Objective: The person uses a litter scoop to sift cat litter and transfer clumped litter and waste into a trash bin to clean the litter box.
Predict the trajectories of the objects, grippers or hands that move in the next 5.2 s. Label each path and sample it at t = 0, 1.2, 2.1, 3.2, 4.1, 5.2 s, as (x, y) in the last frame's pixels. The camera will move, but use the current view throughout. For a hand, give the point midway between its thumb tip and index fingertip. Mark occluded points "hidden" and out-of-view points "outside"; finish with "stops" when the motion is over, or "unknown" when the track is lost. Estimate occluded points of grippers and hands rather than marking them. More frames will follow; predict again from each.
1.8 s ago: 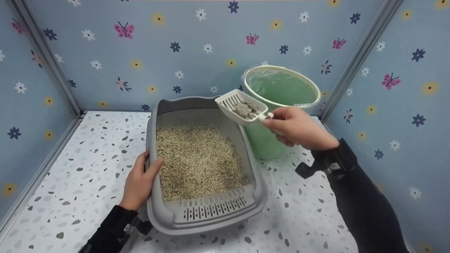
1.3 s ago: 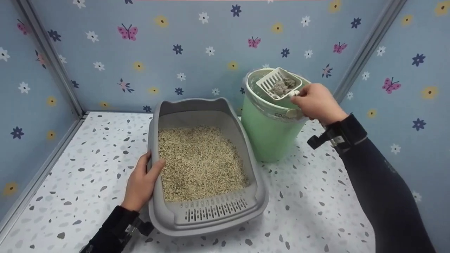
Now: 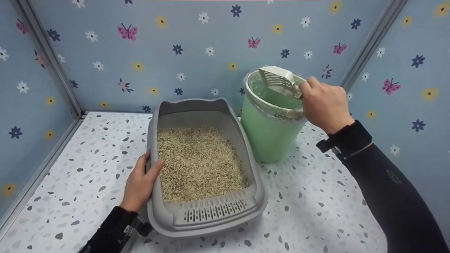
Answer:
white slotted litter scoop: (280, 82) (194, 156) (196, 157) (193, 154) stops
gray plastic litter box: (205, 167) (205, 167) (205, 167) (204, 167) (183, 165) (174, 166)
left hand: (150, 150) (150, 150) (151, 150) (151, 158) (121, 169) (100, 177)
right hand: (301, 91) (210, 158) (211, 151) (242, 155) (230, 145) (232, 132)

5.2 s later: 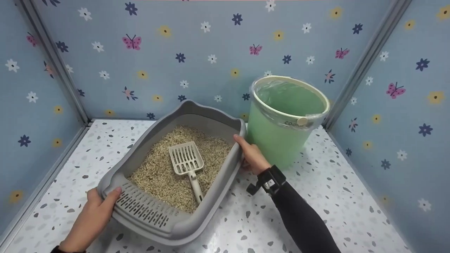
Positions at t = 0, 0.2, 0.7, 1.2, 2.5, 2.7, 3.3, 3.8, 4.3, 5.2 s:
gray plastic litter box: (177, 172) (175, 174) (175, 174) (176, 173) (179, 165) (181, 166) (184, 170) (187, 170) (195, 172) (205, 178)
left hand: (105, 184) (100, 173) (111, 187) unknown
right hand: (235, 138) (233, 150) (241, 144) (247, 156) (241, 166) (240, 168) (240, 177) (245, 156) (250, 178) (250, 173)

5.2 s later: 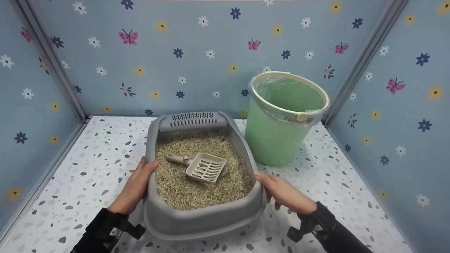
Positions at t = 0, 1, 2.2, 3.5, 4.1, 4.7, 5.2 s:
white slotted litter scoop: (205, 167) (199, 168) (211, 170) (172, 136) (171, 137) (176, 137) (188, 134)
right hand: (249, 169) (178, 156) (205, 151) (190, 134) (188, 137) (196, 139) (206, 136)

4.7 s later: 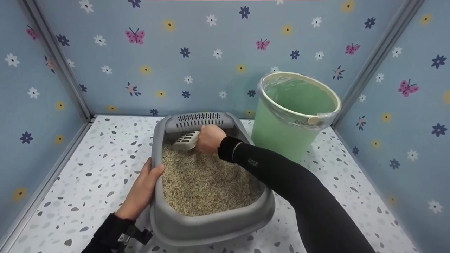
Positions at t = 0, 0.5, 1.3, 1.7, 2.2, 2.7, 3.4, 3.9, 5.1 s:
white slotted litter scoop: (187, 141) (201, 138) (211, 137) (218, 137) (222, 146) (222, 145) (224, 144) (227, 145) (224, 148)
right hand: (202, 140) (213, 137) (221, 138) (226, 134) (229, 132) (228, 139) (229, 137) (227, 139) (229, 134)

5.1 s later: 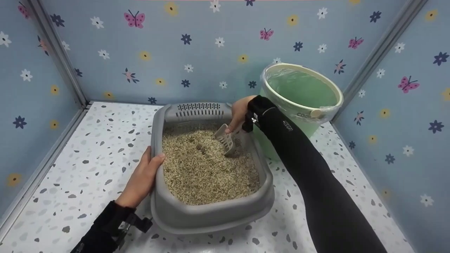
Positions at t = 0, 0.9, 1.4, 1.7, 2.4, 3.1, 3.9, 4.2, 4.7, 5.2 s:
white slotted litter scoop: (225, 138) (223, 127) (227, 133) (229, 133) (224, 134) (225, 137) (207, 140) (204, 133) (188, 130) (216, 136)
right hand: (230, 124) (227, 116) (229, 124) (228, 120) (226, 126) (225, 121) (214, 126) (206, 123) (193, 124) (210, 113)

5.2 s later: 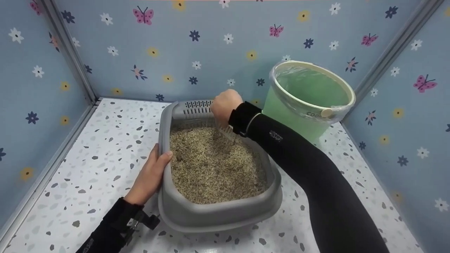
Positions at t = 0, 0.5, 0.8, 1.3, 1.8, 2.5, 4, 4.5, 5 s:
white slotted litter scoop: (224, 134) (196, 139) (195, 137) (233, 143) (219, 146) (209, 145) (185, 143) stops
right hand: (217, 111) (190, 119) (186, 115) (225, 127) (208, 126) (208, 125) (203, 135) stops

